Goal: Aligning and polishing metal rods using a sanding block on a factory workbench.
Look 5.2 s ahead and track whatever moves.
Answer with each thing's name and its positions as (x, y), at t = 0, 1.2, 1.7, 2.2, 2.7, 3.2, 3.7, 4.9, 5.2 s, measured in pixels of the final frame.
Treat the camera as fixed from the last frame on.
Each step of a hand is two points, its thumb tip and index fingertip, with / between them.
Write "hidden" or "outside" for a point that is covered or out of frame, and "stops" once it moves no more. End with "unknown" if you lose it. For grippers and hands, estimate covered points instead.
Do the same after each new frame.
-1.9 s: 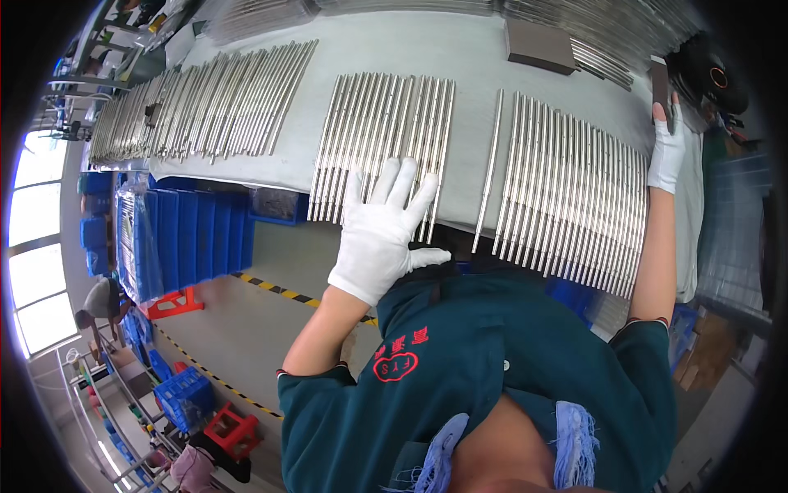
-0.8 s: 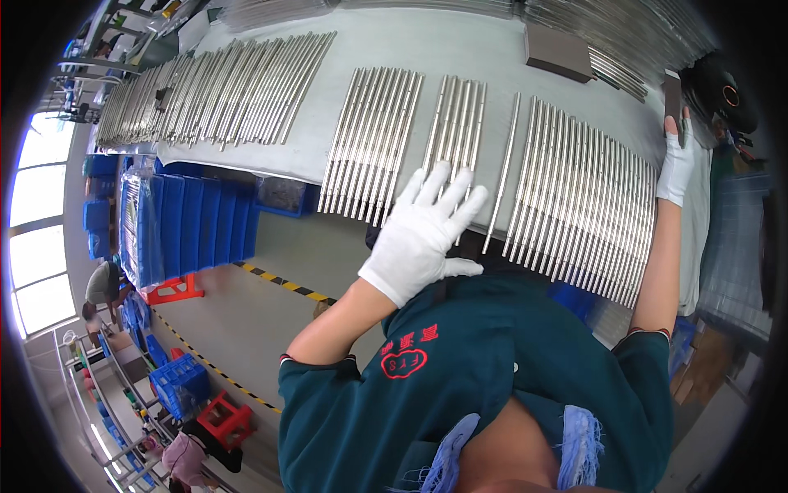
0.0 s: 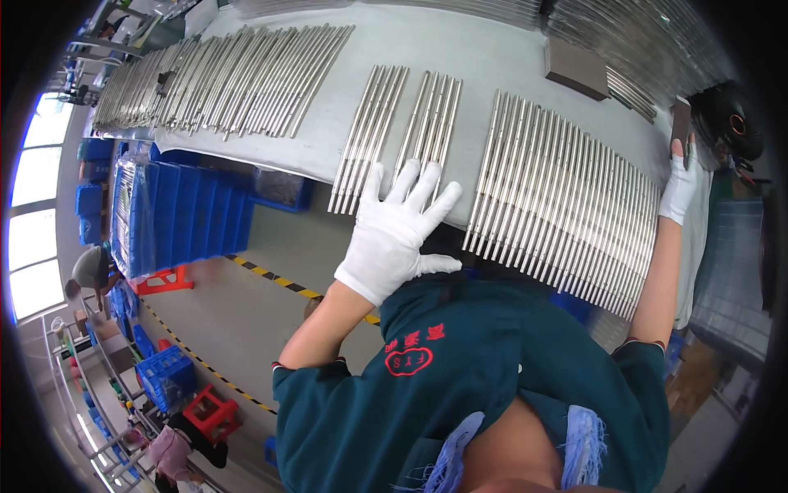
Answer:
dark brown sanding block: (680, 126) (683, 126) (681, 126) (520, 16) (364, 35) (412, 37) (438, 17) (465, 40) (462, 40)
row of shiny metal rods: (517, 182) (518, 181) (511, 182) (497, 179) (488, 184) (489, 183) (495, 184) stops
left hand: (453, 266)/(453, 183) (463, 280)/(468, 202) (401, 247)/(381, 168) (426, 271)/(429, 190) (400, 263)/(388, 183) (436, 275)/(445, 211) (398, 252)/(383, 182) (471, 277)/(500, 230) (466, 278)/(496, 235)
right hand: (675, 147)/(682, 132) (667, 140)/(686, 128) (676, 139)/(689, 133) (567, 30)/(503, 32) (391, 22)/(359, 52) (442, 23)/(404, 52) (474, 5)/(423, 25) (500, 36)/(450, 55) (497, 34)/(446, 53)

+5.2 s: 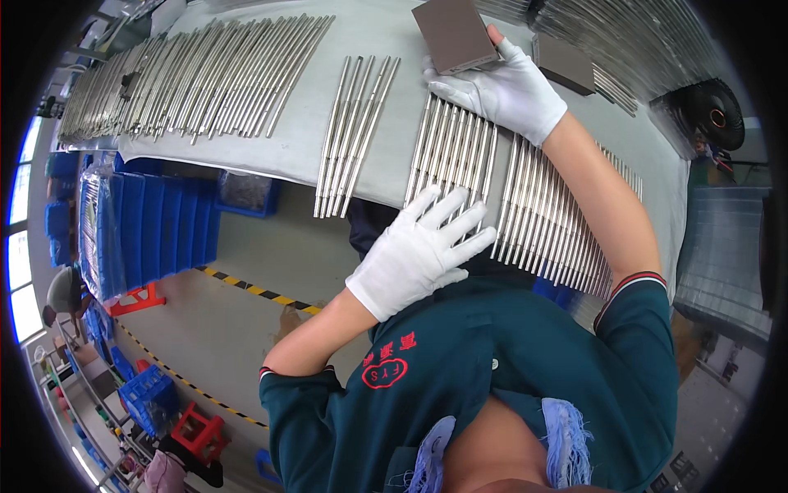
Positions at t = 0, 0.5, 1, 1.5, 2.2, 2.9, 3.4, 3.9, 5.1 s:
dark brown sanding block: (454, 33) (498, 20) (542, 63) (511, 50) (539, 51) (604, 104) (593, 98) (603, 102) (636, 118)
row of shiny metal rods: (490, 182) (502, 180) (504, 182) (498, 182) (498, 177) (534, 192) (528, 193) (526, 194) (510, 183)
left hand: (460, 277)/(491, 232) (449, 265)/(470, 199) (514, 287)/(555, 243) (491, 287)/(531, 236) (470, 284)/(507, 228) (538, 310)/(586, 275) (528, 310)/(578, 280) (531, 310)/(577, 283) (545, 329)/(592, 310)
right hand: (492, 29)/(435, 45) (528, 1)/(468, 3) (559, 60)/(501, 63) (527, 44)/(469, 53) (551, 49)/(499, 42) (606, 95)/(555, 92) (597, 89)/(543, 86) (609, 94)/(549, 83) (633, 108)/(606, 91)

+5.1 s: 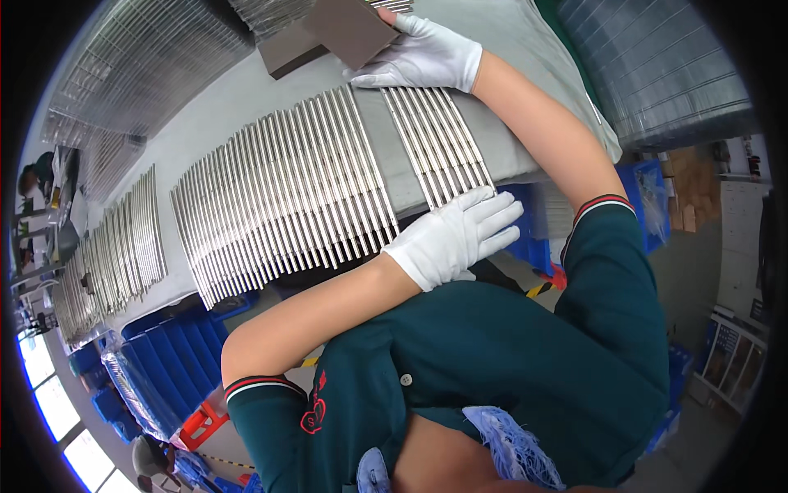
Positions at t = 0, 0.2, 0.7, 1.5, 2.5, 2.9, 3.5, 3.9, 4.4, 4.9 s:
dark brown sanding block: (350, 27) (368, 27) (379, 28) (482, 51) (494, 47) outside (463, 18) stops
dark brown sanding block with marked edge: (289, 51) (289, 51) (289, 51) (289, 51) (289, 51) (289, 51) (289, 51) (283, 47) (310, 89) outside
row of shiny metal rods: (332, 179) (332, 180) (320, 180) (311, 182) (352, 167) (345, 166) (342, 169) (338, 171) (337, 173) (348, 171)
left hand: (475, 277)/(515, 226) (486, 271)/(527, 223) (472, 263)/(510, 220) (210, 214)/(181, 208) (266, 214)/(222, 198) (305, 286)/(251, 224) (306, 275)/(253, 213) (318, 243)/(266, 182) (285, 246)/(233, 198) (301, 246)/(253, 193)
right hand: (379, 10)/(348, 24) (400, 5)/(370, 19) outside/(381, 12) (323, 227)/(280, 178) (501, 63)/(507, 18) outside (369, 50)/(334, 6) (332, 52)/(301, 17) (369, 107)/(332, 57) outside

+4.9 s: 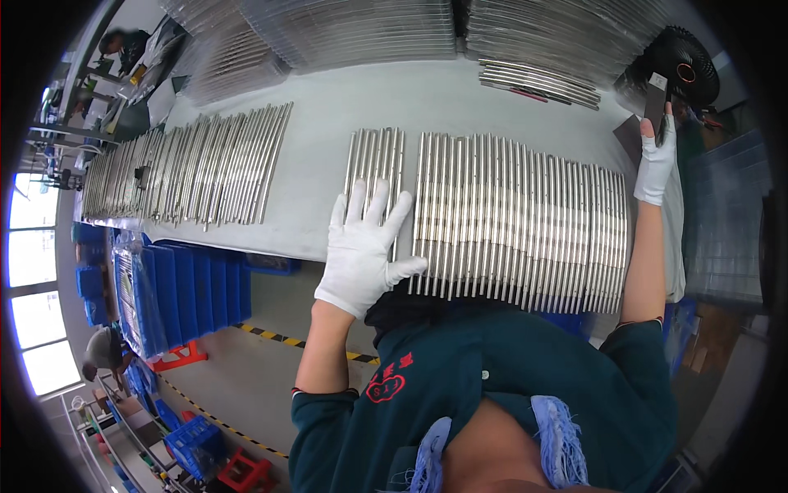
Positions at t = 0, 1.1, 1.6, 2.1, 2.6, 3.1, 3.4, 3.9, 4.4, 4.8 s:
dark brown sanding block with marked edge: (656, 105) (657, 104) (654, 106) (598, 111) (490, 217) (493, 226) (428, 210) (420, 193) (475, 221) (429, 208)
row of shiny metal rods: (495, 219) (490, 218) (476, 224) stops
single shiny metal rod: hidden hidden (398, 177) (428, 211) (425, 227) (427, 233) (431, 246) (440, 242) stops
left hand: (432, 268)/(404, 194) (489, 285)/(478, 201) (452, 272)/(417, 193) (419, 273)/(418, 296) (423, 286)/(425, 306) (413, 272)/(430, 290) (418, 272)/(437, 275) (428, 274)/(430, 267) (420, 275)/(421, 265) (425, 275)/(418, 263)
right hand: (640, 113)/(661, 99) (638, 112)/(667, 103) (636, 110)/(666, 101) (598, 142)/(608, 88) (489, 243)/(469, 172) (507, 258)/(485, 181) (461, 231)/(418, 182) (468, 217)/(426, 175) (504, 237)/(467, 191) (466, 221)/(423, 181)

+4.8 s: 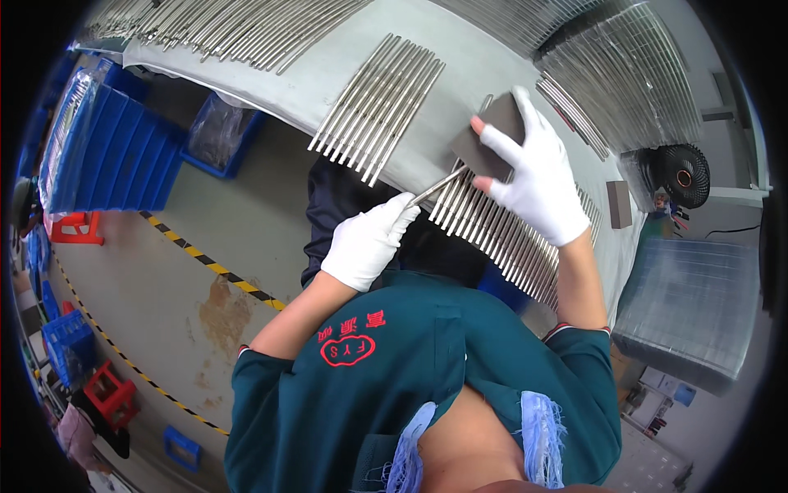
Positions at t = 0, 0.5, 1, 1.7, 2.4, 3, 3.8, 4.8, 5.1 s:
dark brown sanding block with marked edge: (490, 139) (518, 187) (494, 164) (502, 172) (529, 196) (565, 178) (639, 182) (650, 194) (644, 188)
single shiny metal rod: (441, 184) (443, 184) (439, 191) (438, 190) (439, 187) (423, 123) hidden hidden hidden
left hand: (412, 212)/(405, 200) (414, 217)/(407, 200) (410, 212)/(404, 201) (408, 214)/(403, 197) (402, 220)/(401, 196) (417, 151)/(400, 125) (463, 239)/(477, 161) (463, 249)/(490, 182) (474, 257)/(501, 185)
right hand: (484, 177)/(476, 121) (511, 223)/(507, 167) (481, 194)/(476, 140) (495, 211)/(492, 153) (525, 234)/(526, 173) (547, 211)/(577, 155) (618, 178)/(658, 188) (646, 196)/(652, 197) (640, 192)/(649, 193)

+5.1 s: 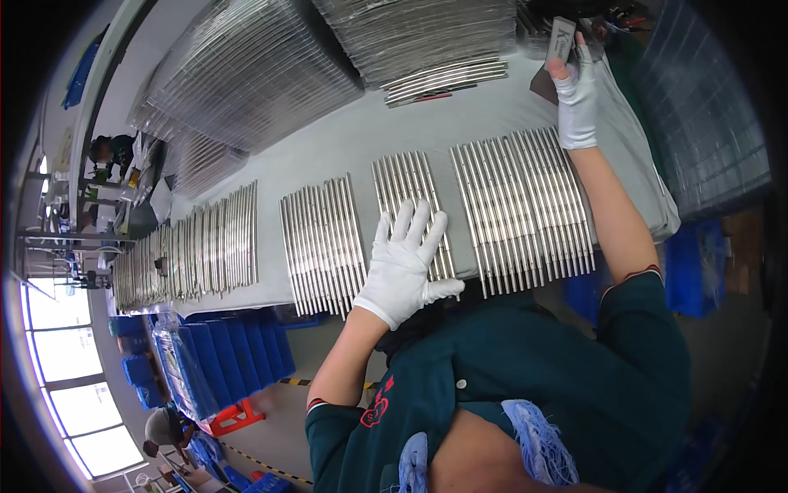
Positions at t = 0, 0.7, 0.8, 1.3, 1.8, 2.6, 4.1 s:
dark brown sanding block with marked edge: (560, 46) (587, 39) (587, 39) (615, 43) (603, 41) (616, 44) (485, 89)
row of shiny metal rods: (428, 224) (451, 220) (448, 218) (448, 219) (448, 218) (428, 219) (425, 233)
left hand: (463, 288)/(439, 212) (486, 282)/(467, 198) (519, 286)/(515, 202) (492, 294)/(497, 218) (542, 289)/(547, 209) (583, 284)/(593, 210) (390, 316)/(347, 247)
right hand: (556, 59)/(574, 41) (591, 52)/(585, 36) (589, 52)/(584, 35) (623, 54)/(610, 35) (611, 52)/(597, 35) (629, 57)/(611, 37) (449, 223)/(416, 172)

